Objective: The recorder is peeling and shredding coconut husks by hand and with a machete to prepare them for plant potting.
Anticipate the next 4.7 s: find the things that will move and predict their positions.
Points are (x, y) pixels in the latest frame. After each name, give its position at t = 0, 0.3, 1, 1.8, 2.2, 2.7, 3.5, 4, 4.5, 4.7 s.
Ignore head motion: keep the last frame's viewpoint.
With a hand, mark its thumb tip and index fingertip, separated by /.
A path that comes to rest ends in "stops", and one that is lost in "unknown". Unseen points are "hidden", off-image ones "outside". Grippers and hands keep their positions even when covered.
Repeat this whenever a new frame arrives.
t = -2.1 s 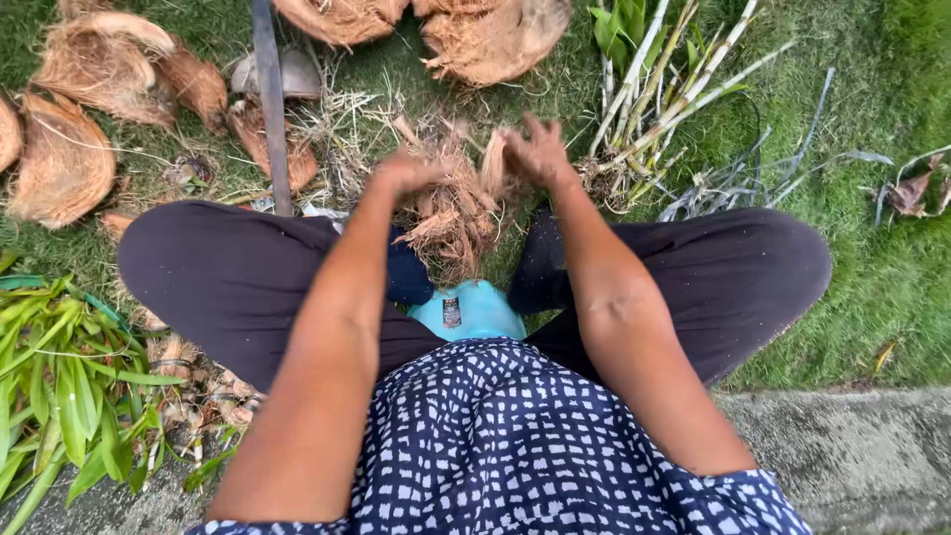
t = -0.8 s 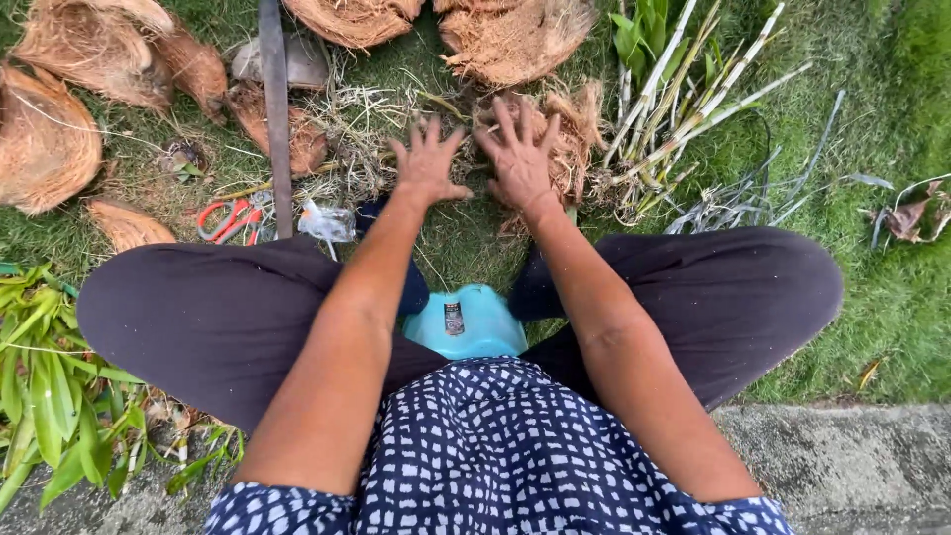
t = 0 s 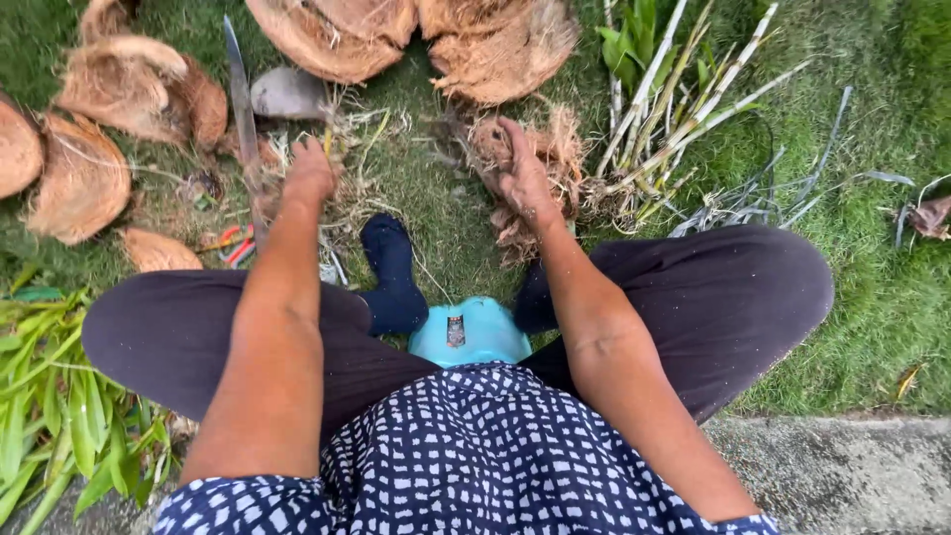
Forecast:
pile of shredded coconut fibre: (535, 178) (542, 171) (545, 177) (541, 166) (507, 185) (478, 193) (470, 223) stops
large split coconut husk: (431, 37) (431, 37) (431, 37) (431, 37) (431, 37) (441, 15) (415, 192) (429, 138) (412, 2) outside
tangle of dry roots with yellow stem: (330, 156) (343, 142) (357, 139) (328, 155) stops
left hand: (341, 168)/(312, 145) (356, 110)/(355, 107) (385, 134)/(383, 130) (363, 122)/(364, 113) (496, 170)/(478, 159) (491, 93)/(446, 73) outside outside outside outside
right hand: (514, 175)/(502, 114) (519, 170)/(517, 109) (532, 169)/(519, 116) (462, 160)/(456, 135) (523, 164)/(554, 121) (506, 160)/(517, 135) (485, 77)/outside outside outside outside

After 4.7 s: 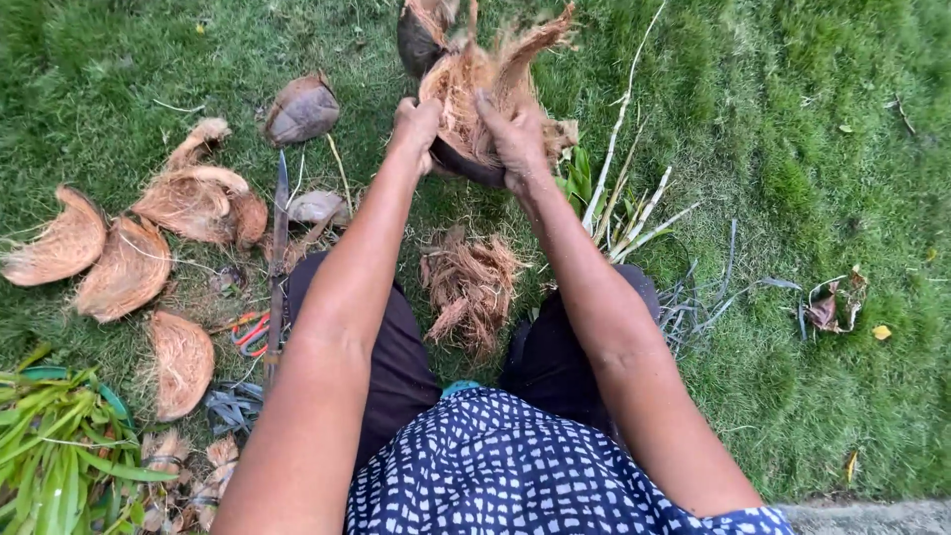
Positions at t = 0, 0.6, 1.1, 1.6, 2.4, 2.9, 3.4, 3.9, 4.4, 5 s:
large split coconut husk: (473, 101) (493, 103) (488, 119) (506, 131) (509, 161) (517, 161) (507, 160) (484, 165) (494, 143) (515, 129)
long strip of coconut fibre: (523, 56) (549, 76) (489, 97) (500, 98) (467, 94) (485, 94) (493, 94) (432, 92) (359, 77) (375, 79)
left hand: (439, 107)/(429, 103) (440, 116)/(436, 112) (458, 140)/(455, 133) (505, 124)/(485, 118) (511, 138)/(459, 117) (512, 111)/(502, 98) (514, 86)/(514, 100) (446, 83)/(450, 101) (354, 54)/(368, 65) (363, 36)/(389, 47)
right hand: (474, 99)/(495, 94) (500, 96)/(529, 104) (477, 142)/(474, 138) (489, 161)/(537, 118) (522, 166)/(585, 153) (496, 179)/(566, 148) (501, 174)/(560, 151) (462, 175)/(518, 127) (473, 180)/(524, 130) (545, 174)/(586, 130)

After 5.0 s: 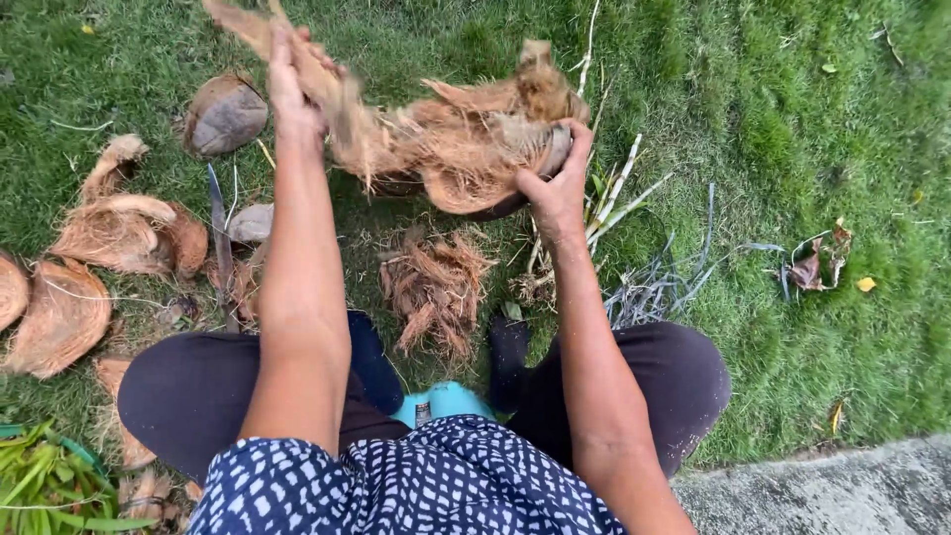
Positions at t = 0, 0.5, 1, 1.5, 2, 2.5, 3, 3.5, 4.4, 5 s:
large split coconut husk: (473, 149) (485, 157) (473, 149) (472, 153) (479, 152) (445, 137) (423, 124) (462, 141) (451, 146) (448, 170)
long strip of coconut fibre: (305, 74) (462, 239) hidden hidden hidden hidden hidden hidden hidden hidden
left hand: (279, 23)/(314, 33) (457, 184)/(481, 164) (457, 175)/(469, 145) (475, 125)/(454, 157) (480, 104)/(454, 132) (476, 116)/(452, 113) (452, 139)/(460, 137) (498, 180)/(491, 174) (465, 200)/(454, 197) (458, 214)/(451, 219)
right hand: (516, 182)/(559, 123) (544, 174)/(578, 125) (493, 170)/(556, 122) (481, 182)/(542, 134) (463, 210)/(522, 146) (452, 231)/(496, 155) (457, 247)/(465, 187) (499, 196)/(497, 204) (467, 222)/(472, 212) (459, 226)/(457, 227)

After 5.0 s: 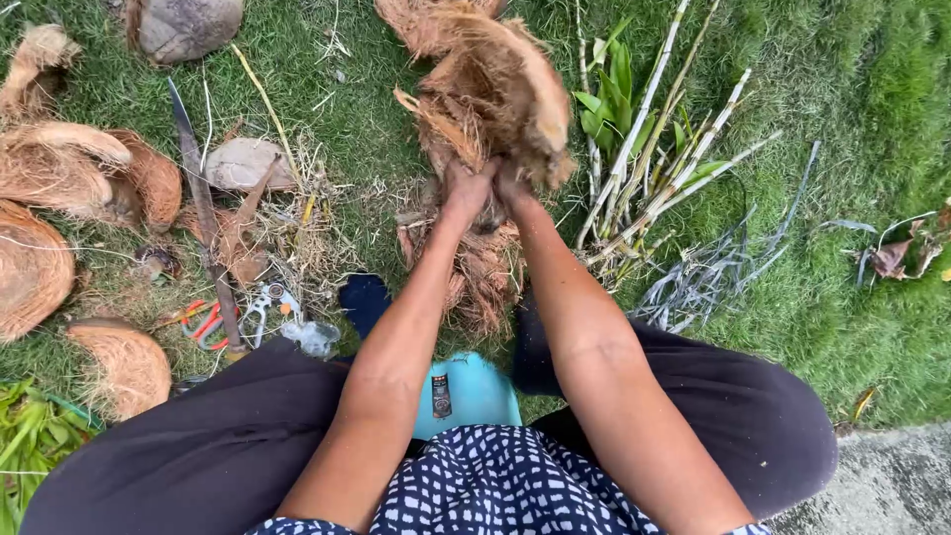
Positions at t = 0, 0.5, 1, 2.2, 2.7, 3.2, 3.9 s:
large split coconut husk: (483, 97) (498, 98) (513, 87) (511, 136) (521, 146) (529, 121) (543, 116)
left hand: (492, 164)/(482, 166) (501, 200)/(484, 170) (503, 122)/(468, 145) (512, 174)/(482, 180) (496, 177)/(497, 183) (482, 151)/(473, 146) (524, 149)/(509, 172)
right hand: (488, 165)/(485, 164) (498, 177)/(489, 184) (515, 158)/(496, 164) (496, 224)/(498, 225) (502, 197)/(512, 187) (523, 152)/(507, 150) (514, 187)/(524, 184)

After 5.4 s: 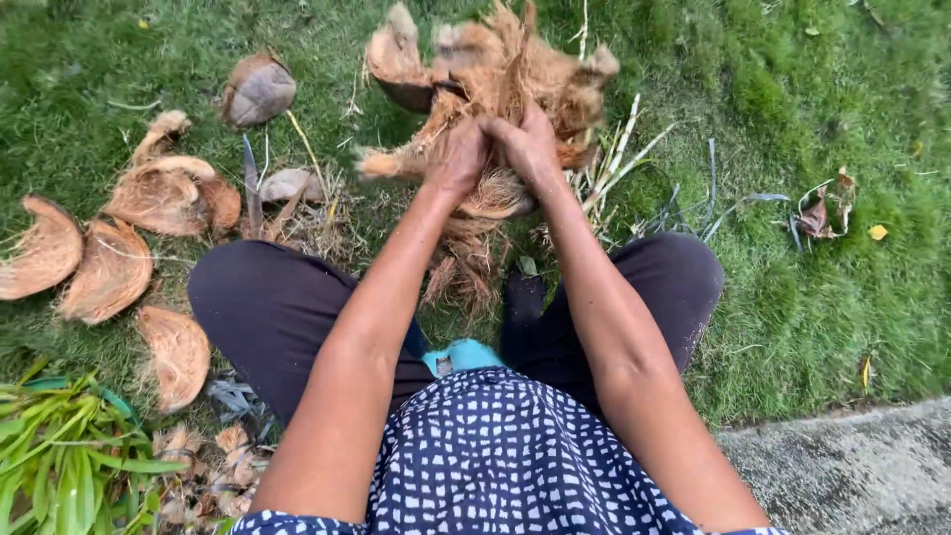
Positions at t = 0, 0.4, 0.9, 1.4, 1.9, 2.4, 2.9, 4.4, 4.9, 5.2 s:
large split coconut husk: (498, 101) (507, 109) (466, 133) (459, 131) (479, 132) (464, 143) (480, 126) (452, 82) (451, 86) (457, 106)
left hand: (482, 132)/(486, 135) (449, 122)/(454, 127) (442, 118)/(437, 113) (506, 202)/(492, 196) (498, 216)/(488, 210) (461, 170)/(450, 166) (480, 131)/(472, 125) (501, 137)/(494, 123) (493, 133)/(486, 103) (515, 162)/(511, 159)
right hand: (491, 122)/(505, 102) (471, 146)/(490, 104) (500, 130)/(516, 126) (487, 126)/(496, 135) (516, 108)/(503, 120) (453, 179)/(471, 157) (497, 191)/(491, 191) (510, 133)/(534, 101) (498, 152)/(523, 137) (514, 141)/(539, 131)

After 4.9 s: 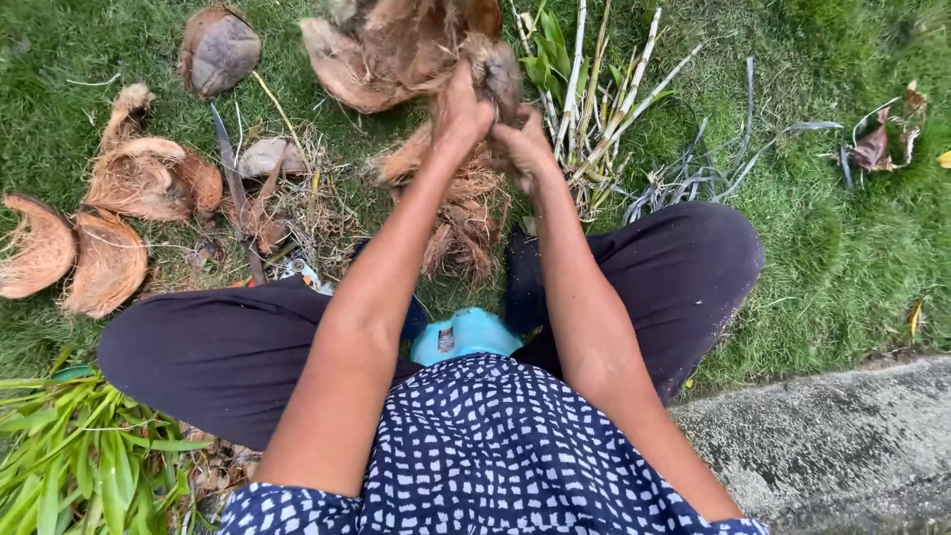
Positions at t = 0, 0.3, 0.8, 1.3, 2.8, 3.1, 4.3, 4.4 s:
large split coconut husk: (423, 52) (434, 73) (393, 100) (343, 120) (389, 104) (392, 100) (372, 127) (366, 135)
left hand: (478, 105)/(468, 67) (507, 134)/(504, 128) (447, 142)/(462, 135) (431, 174)/(418, 165) (472, 185)/(466, 159) (480, 215)/(476, 186) (378, 193)/(399, 225) (375, 188)/(392, 207)
right hand: (483, 133)/(513, 107) (501, 117)/(532, 98) (455, 130)/(462, 117) (413, 149)/(416, 128) (492, 96)/(488, 106) (476, 117)/(466, 105) (416, 127)/(425, 136) (414, 127)/(420, 146)

